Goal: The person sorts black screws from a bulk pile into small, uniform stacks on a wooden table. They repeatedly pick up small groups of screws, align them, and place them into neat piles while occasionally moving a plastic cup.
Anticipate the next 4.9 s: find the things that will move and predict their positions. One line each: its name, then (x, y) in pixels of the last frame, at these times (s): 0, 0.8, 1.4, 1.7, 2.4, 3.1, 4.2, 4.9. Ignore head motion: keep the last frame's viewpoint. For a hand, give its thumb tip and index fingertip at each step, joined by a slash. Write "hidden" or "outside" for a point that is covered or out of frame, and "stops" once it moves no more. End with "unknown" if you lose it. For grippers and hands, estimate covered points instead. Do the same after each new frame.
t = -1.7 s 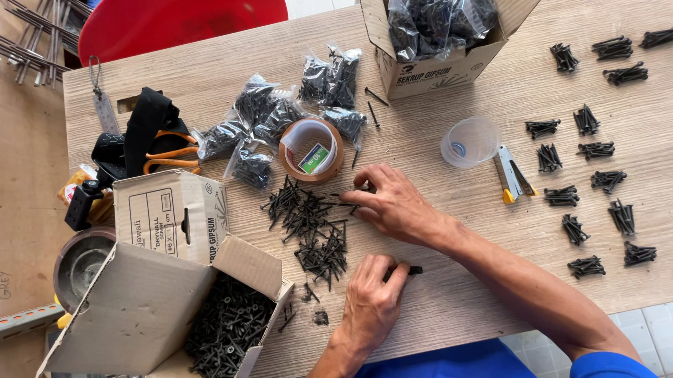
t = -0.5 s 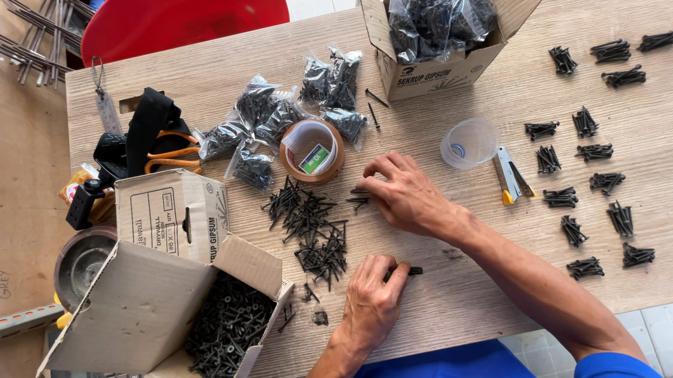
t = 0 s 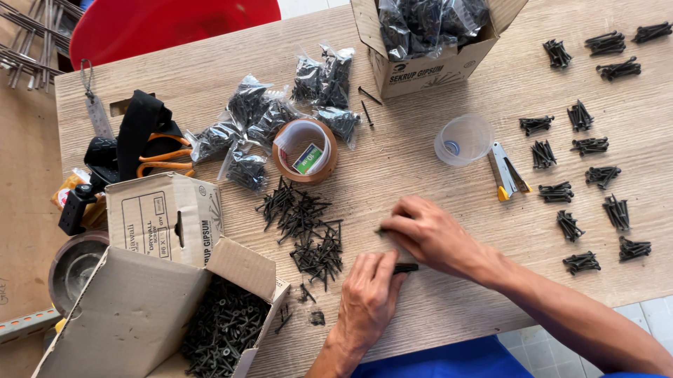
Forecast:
small grey and yellow stapler: (506, 172) (506, 172) (507, 168) (481, 171) (437, 214) (444, 222) (390, 171) (390, 171)
bunch of black screws: (403, 268) (420, 269) (519, 248) (522, 245) (489, 129) (500, 128) stops
a few black screws: hidden hidden hidden hidden hidden hidden (646, 282) (628, 288)
left hand: (405, 270)/(394, 250) (410, 284)/(416, 254) (510, 220)/(535, 195) (486, 209)/(513, 191) (451, 256)/(463, 238) (438, 263)/(444, 246) (338, 276)/(329, 260) (424, 282)/(416, 265)
right hand: (386, 234)/(381, 226) (429, 277)/(424, 263) (519, 258)/(530, 238) (523, 254)/(532, 237) (488, 134)/(502, 134) (511, 158)/(515, 148) (349, 263)/(333, 252) (616, 292)/(626, 284)

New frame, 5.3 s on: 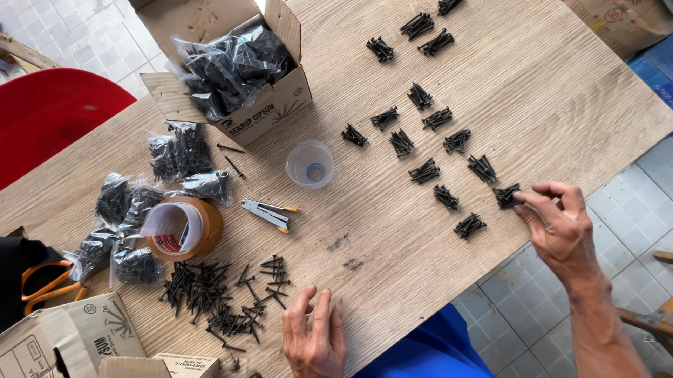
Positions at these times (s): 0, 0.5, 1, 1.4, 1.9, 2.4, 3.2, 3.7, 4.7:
bunch of black screws: hidden hidden hidden (273, 275) (302, 266) (316, 273) (323, 274) (326, 277) (332, 288)
left hand: (338, 304)/(327, 291) (336, 301)/(326, 287) (306, 310)/(295, 297) (272, 324)/(270, 308) (295, 313)/(290, 295) (309, 302)/(311, 283) (320, 304)/(325, 284) stops
right hand: (518, 211)/(517, 195) (515, 209)/(504, 184) (508, 204)/(504, 184) (311, 280)/(293, 278) (319, 265)/(307, 265) (332, 276)/(325, 261) (338, 268)/(322, 261) (343, 267)/(331, 255) (346, 289)/(336, 285)

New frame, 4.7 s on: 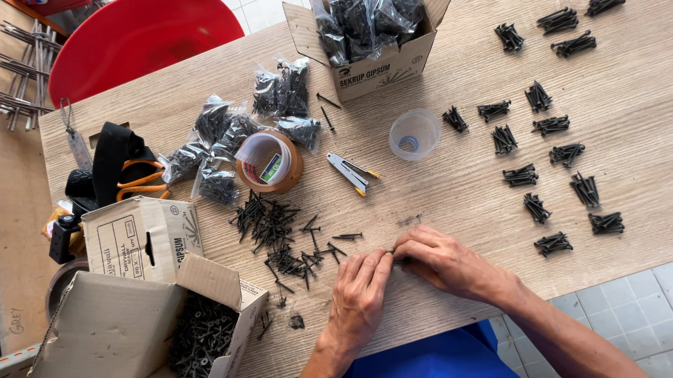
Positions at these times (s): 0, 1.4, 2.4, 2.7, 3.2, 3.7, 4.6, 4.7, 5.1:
bunch of black screws: (394, 258) (388, 279) (391, 274) (389, 277) (389, 278) (389, 274) stops
left hand: (384, 268)/(390, 253) (380, 290)/(388, 284) (381, 290)/(390, 283) (380, 291)/(389, 283) (380, 292)/(389, 283) (378, 287)/(385, 279) (384, 279)/(382, 256) (384, 277)/(383, 255) (391, 279)/(383, 256)
right hand: (405, 264)/(396, 257) (357, 251)/(329, 252) (376, 237)/(382, 233) (362, 238)/(369, 238) (365, 248)/(340, 245) (367, 256)/(355, 253) (399, 276)/(387, 255) stops

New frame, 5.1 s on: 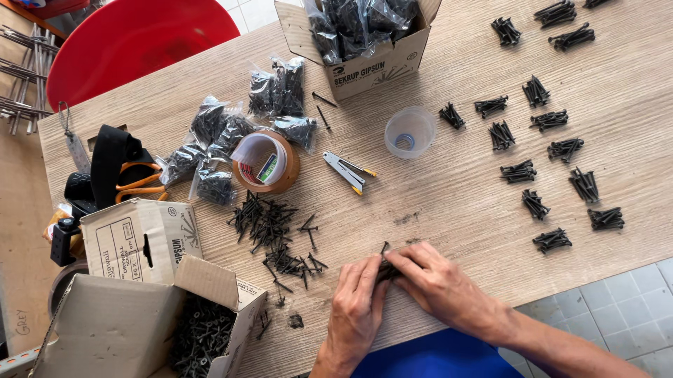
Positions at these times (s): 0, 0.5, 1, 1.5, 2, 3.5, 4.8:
bunch of black screws: (386, 269) (386, 268) (383, 271) (440, 208) (456, 151) (462, 149) (462, 149)
left hand: (388, 278)/(380, 256) (383, 278)/(379, 248) (380, 280)/(378, 255) (406, 265)/(403, 243) (400, 260)/(399, 245) (302, 273)/(299, 260) (325, 273)/(319, 257)
right hand: (396, 279)/(386, 255) (395, 276)/(385, 252) (387, 276)/(385, 263) (448, 213)/(447, 200) (461, 156)/(458, 139) (330, 235)/(305, 221) (342, 256)/(333, 246)

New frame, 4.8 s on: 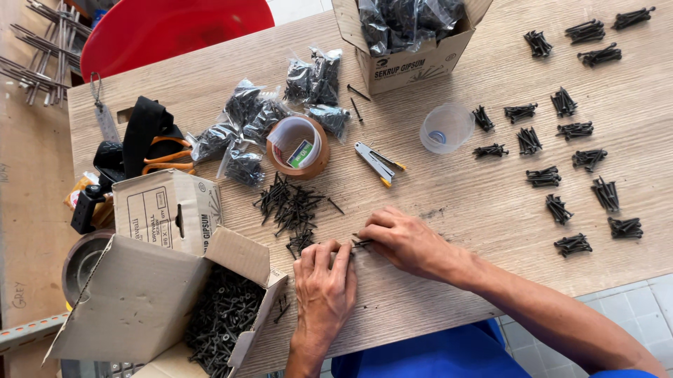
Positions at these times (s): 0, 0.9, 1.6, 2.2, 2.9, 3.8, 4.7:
bunch of black screws: (362, 244) (424, 234) (422, 233) (433, 233) (433, 233) (433, 233) hidden
small bunch of black screws: hidden hidden hidden hidden (307, 244) (359, 248) (369, 242)
left hand: (353, 260)/(348, 243) (406, 268)/(413, 255) (401, 254)/(404, 236) (373, 267)/(368, 251) (326, 273)/(313, 256) (344, 277)/(352, 255) (358, 261)/(367, 248)
right hand: (368, 245)/(359, 235) (425, 250)/(418, 227) (413, 247)/(417, 227) (425, 243)/(421, 221) (342, 265)/(318, 252) (366, 249)/(358, 239) (371, 225)/(345, 213)

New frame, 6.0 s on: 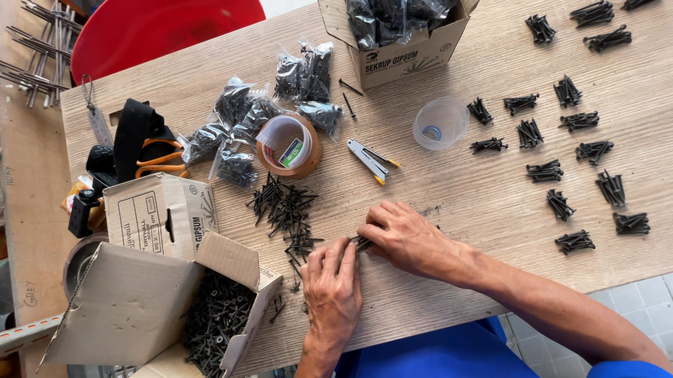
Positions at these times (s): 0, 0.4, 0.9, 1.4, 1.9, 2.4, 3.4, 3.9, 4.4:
bunch of black screws: hidden hidden (424, 233) (473, 209) (499, 179) stops
small bunch of black screws: (361, 243) (373, 228) (421, 234) hidden hidden hidden hidden hidden hidden
left hand: (357, 259)/(354, 242) (357, 264)/(360, 241) (375, 260)/(374, 240) (426, 260)/(423, 241) (424, 258)/(421, 241) (401, 264)/(389, 247) (358, 267)/(351, 247) (372, 270)/(374, 257) (370, 272)/(369, 265)
right hand: (370, 249)/(364, 234) (375, 232)/(376, 224) (427, 251)/(414, 222) (469, 220)/(470, 199) (493, 190)/(489, 173) (461, 217)/(459, 190) (392, 249)/(388, 225) (400, 247)/(394, 230) (403, 260)/(406, 247)

